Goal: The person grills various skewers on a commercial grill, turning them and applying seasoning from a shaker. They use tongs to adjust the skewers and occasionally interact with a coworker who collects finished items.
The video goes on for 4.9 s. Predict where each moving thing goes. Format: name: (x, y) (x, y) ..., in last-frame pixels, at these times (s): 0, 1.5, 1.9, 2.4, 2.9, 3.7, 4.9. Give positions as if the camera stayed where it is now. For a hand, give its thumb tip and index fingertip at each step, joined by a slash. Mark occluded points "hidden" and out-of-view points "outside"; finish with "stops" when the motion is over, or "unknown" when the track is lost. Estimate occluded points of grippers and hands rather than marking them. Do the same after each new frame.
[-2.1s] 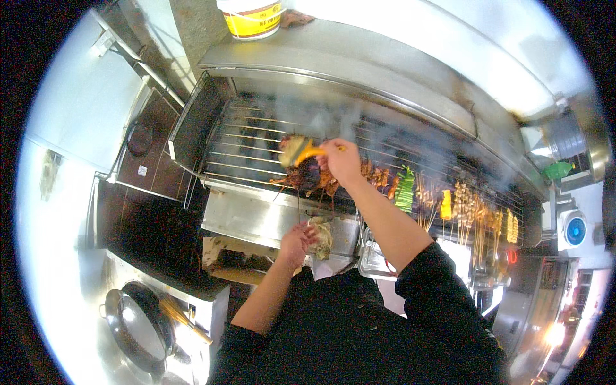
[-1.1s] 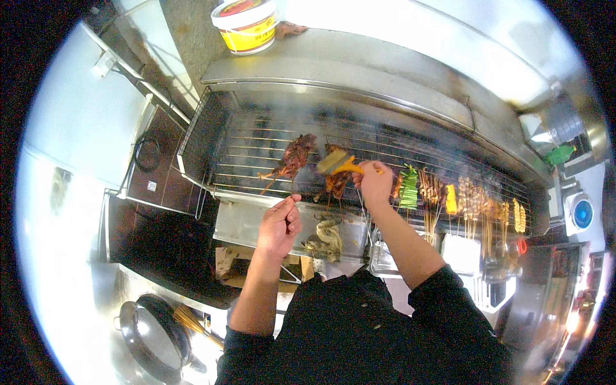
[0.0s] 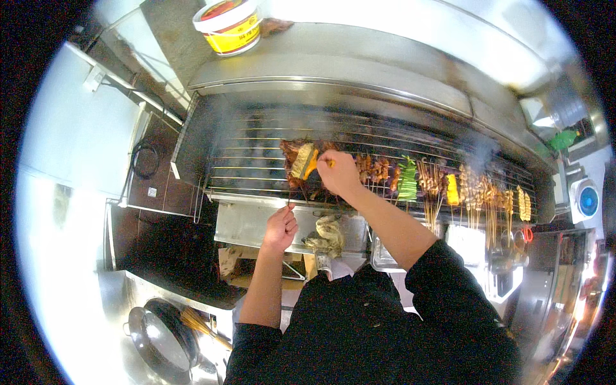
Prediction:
orange basting brush: (308, 162) (516, 235) (322, 144) (300, 178) (478, 198) (505, 240) (508, 249)
large skewered brown meat piece: (294, 162) (274, 163) (288, 163) (294, 152) (294, 161) stops
left hand: (286, 206)/(293, 207) (251, 232)/(256, 230) (279, 206)/(288, 207) (282, 206)/(288, 206) (312, 219)/(318, 222) (304, 212)/(310, 216) (356, 220)/(350, 216)
right hand: (319, 163)/(322, 163) (519, 245)/(516, 244) (331, 172)/(332, 163) (308, 191)/(311, 187) (492, 225)/(487, 222) (515, 242)/(511, 242) (489, 260)/(490, 256)

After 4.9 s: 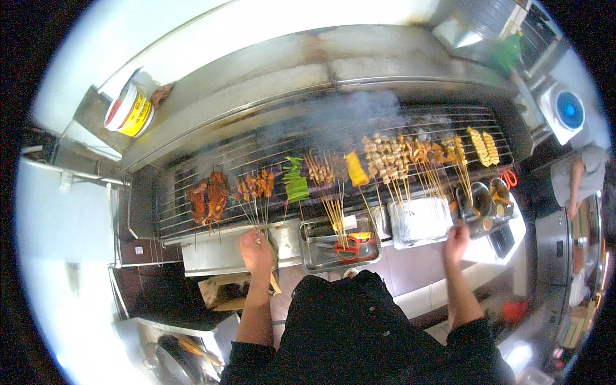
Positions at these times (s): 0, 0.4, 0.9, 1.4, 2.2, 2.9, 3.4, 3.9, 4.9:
green pepper skewer: (294, 168) (293, 169) (269, 176) (274, 188) (300, 187) stops
green pepper skewer: (296, 190) (296, 190) (297, 177) (288, 168) stops
left hand: (262, 234)/(258, 231) (288, 212)/(292, 213) (281, 229)/(285, 230) (287, 238)/(291, 239) (310, 233)/(312, 235) (313, 243)/(315, 243) (291, 275)/(291, 275) (285, 279)/(284, 284) (402, 228)/(423, 242)
right hand: (451, 230)/(452, 224) (309, 238)/(309, 242) (303, 224)/(306, 227) (298, 210)/(303, 213) (332, 224)/(351, 212) (340, 217)/(346, 215) (368, 210)/(371, 211) (367, 209)/(371, 211) (406, 289)/(415, 269)

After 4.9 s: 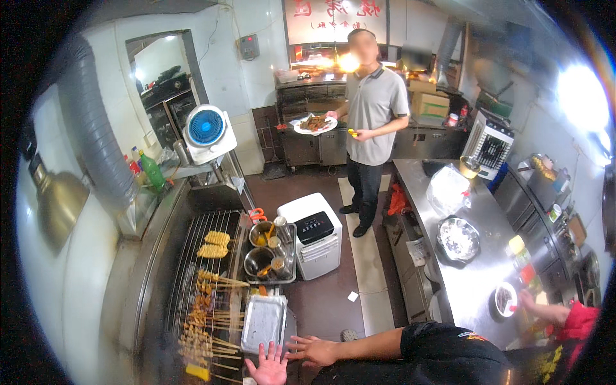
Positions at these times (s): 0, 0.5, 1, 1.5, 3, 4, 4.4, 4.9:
corn cob skewer: (197, 372) (197, 372) (197, 372) (197, 372) (197, 372) (201, 369) (189, 339) (208, 271)
left hand: (244, 360)/(262, 345) (261, 337)/(273, 324) (241, 349)/(235, 350) (234, 353)/(231, 359) (231, 366)/(237, 371) (229, 377)/(232, 377) (224, 350)/(227, 350) (240, 299)/(240, 297)
right hand: (306, 364)/(288, 353) (393, 296)/(393, 295) (376, 301)/(375, 303) (372, 299)/(374, 297) (343, 309)/(342, 308) (347, 310)/(348, 310) (283, 331)/(281, 331) (258, 294)/(257, 296)

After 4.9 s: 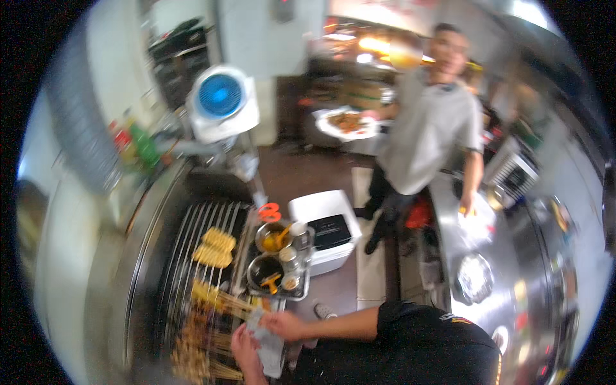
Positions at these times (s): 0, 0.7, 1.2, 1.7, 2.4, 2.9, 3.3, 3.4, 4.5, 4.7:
corn cob skewer: (206, 292) (217, 217) stops
left hand: (246, 332)/(244, 327) (273, 348)/(275, 349) (294, 335)/(297, 335) (306, 348)/(310, 348) (317, 374)/(319, 372) unknown
right hand: (265, 325)/(264, 326) (266, 232)/(269, 231) (396, 308)/(400, 306) (435, 328)/(434, 332) (438, 324)/(436, 331) (438, 322)/(436, 330) (439, 320)/(438, 328) (440, 319)/(440, 328) (445, 316)/(445, 325) (445, 315)/(444, 325)

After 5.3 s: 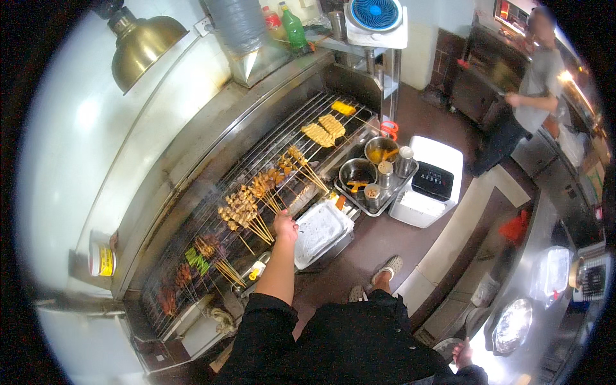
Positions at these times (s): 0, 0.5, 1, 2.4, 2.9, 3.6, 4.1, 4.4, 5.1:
browned chicken wing skewer: (275, 176) (275, 176) (275, 176) (275, 176) (278, 178) (280, 163) (282, 171) stops
left hand: (281, 209)/(285, 210) (285, 203)/(287, 204) (287, 204)/(290, 204) (300, 208)/(297, 210) (294, 196)/(297, 197) (293, 190)/(297, 189) (307, 193)/(316, 196) (320, 186)/(325, 185) (272, 229)/(271, 233)
right hand: (469, 337)/(460, 345) (457, 332)/(451, 339) (424, 305)/(422, 311) (443, 235)/(443, 241) (435, 225)/(437, 229) (430, 230)/(431, 236) (434, 234)/(435, 238) (432, 228)/(433, 232) (442, 232)/(443, 236)

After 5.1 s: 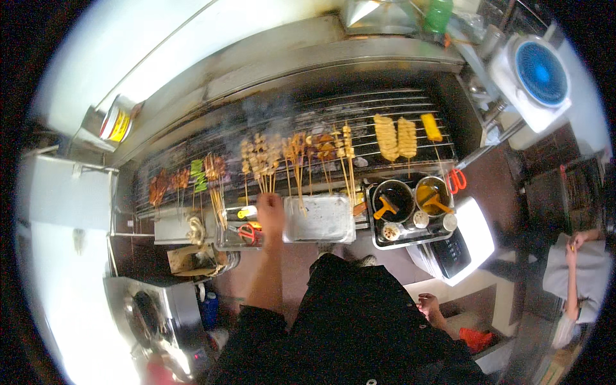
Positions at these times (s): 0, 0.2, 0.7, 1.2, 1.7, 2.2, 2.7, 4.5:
bunch of thin meat skewers: (215, 167) (215, 167) (215, 167) (215, 167) (215, 167) (216, 169) (223, 164) (191, 179)
steel seasoning shaker: (447, 223) (447, 223) (447, 223) (447, 223) (447, 223) (447, 223) (447, 223) (184, 107)
left hand: (279, 197)/(276, 198) (248, 195)/(247, 196) (255, 196)/(245, 194) (272, 194)/(272, 198) (279, 204)/(285, 215) (229, 205)/(220, 205) (231, 199)/(236, 201) (197, 209)/(196, 209)
right hand: (421, 295)/(419, 298) (426, 286)/(423, 287) (417, 278)/(416, 281) (421, 277)/(420, 281) (420, 282)/(419, 286) (409, 272)/(407, 274) (406, 273)/(401, 274) (183, 119)/(188, 97)

